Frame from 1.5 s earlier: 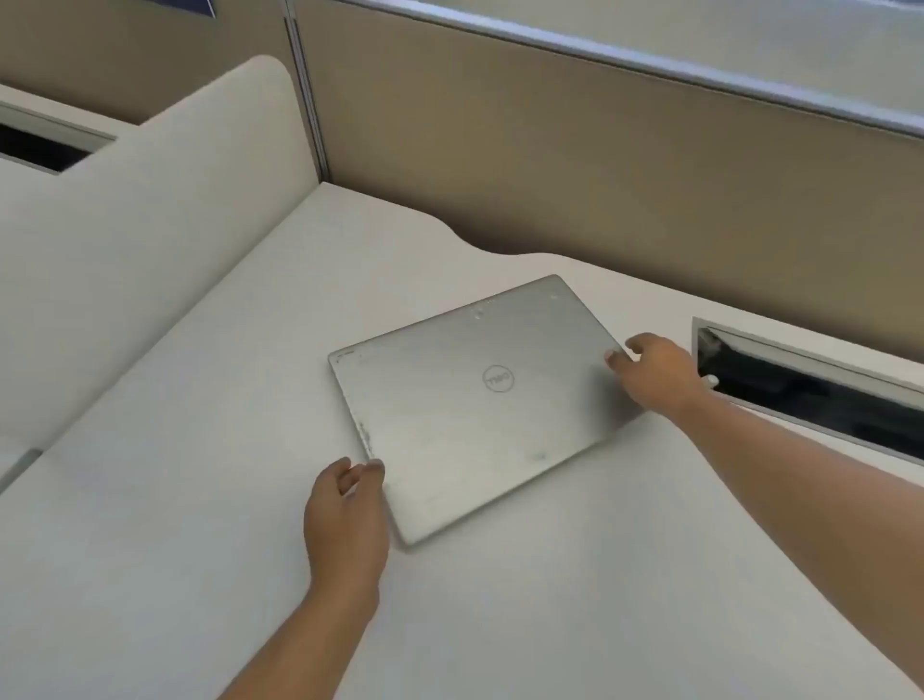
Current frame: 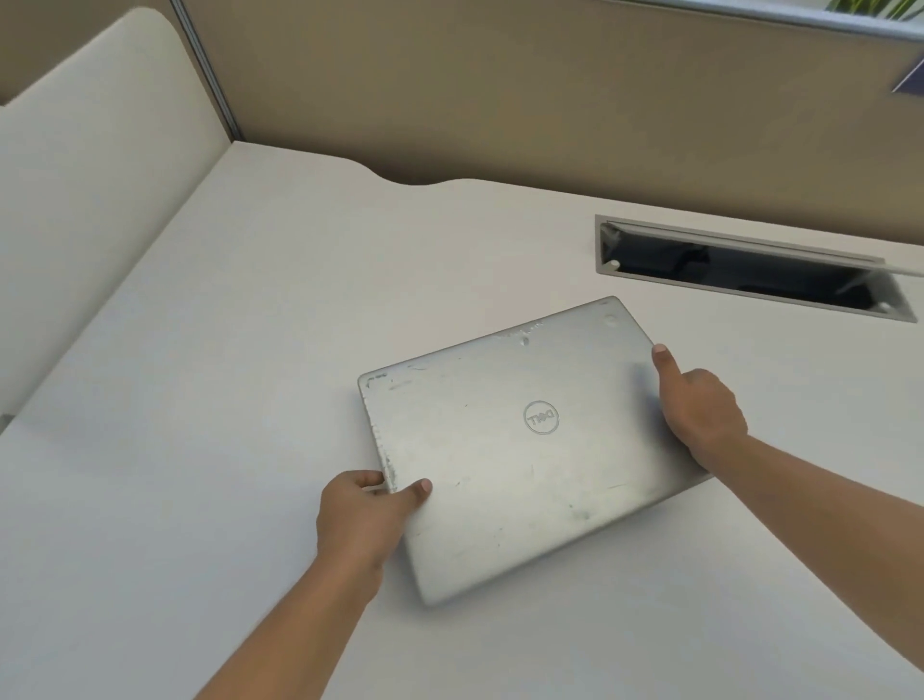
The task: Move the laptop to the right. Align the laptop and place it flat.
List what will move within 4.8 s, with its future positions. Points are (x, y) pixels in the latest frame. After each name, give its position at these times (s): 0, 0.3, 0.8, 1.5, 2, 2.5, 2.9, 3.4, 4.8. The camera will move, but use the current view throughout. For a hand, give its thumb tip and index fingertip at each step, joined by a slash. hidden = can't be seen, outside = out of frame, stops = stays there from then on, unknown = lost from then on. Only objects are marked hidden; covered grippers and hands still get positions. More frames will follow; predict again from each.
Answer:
silver Dell laptop: (534, 432) (543, 448) (546, 451) (545, 454) (540, 457) (540, 457) (545, 457) (547, 454) (574, 475)
left hand: (433, 480)/(390, 475) (443, 501)/(414, 497) (445, 494)/(412, 532) (448, 475)/(413, 510) (415, 508)/(371, 483) (413, 513)/(387, 483) (440, 501)/(414, 502) (423, 486)/(395, 512) (467, 443)/(413, 442)
right hand: (658, 349)/(670, 405) (669, 364)/(680, 418) (672, 370)/(685, 419) (665, 381)/(675, 426) (672, 493)/(703, 454) (684, 535)/(724, 502) (695, 472)/(725, 452) (661, 392)/(679, 414) (736, 488)/(727, 498)

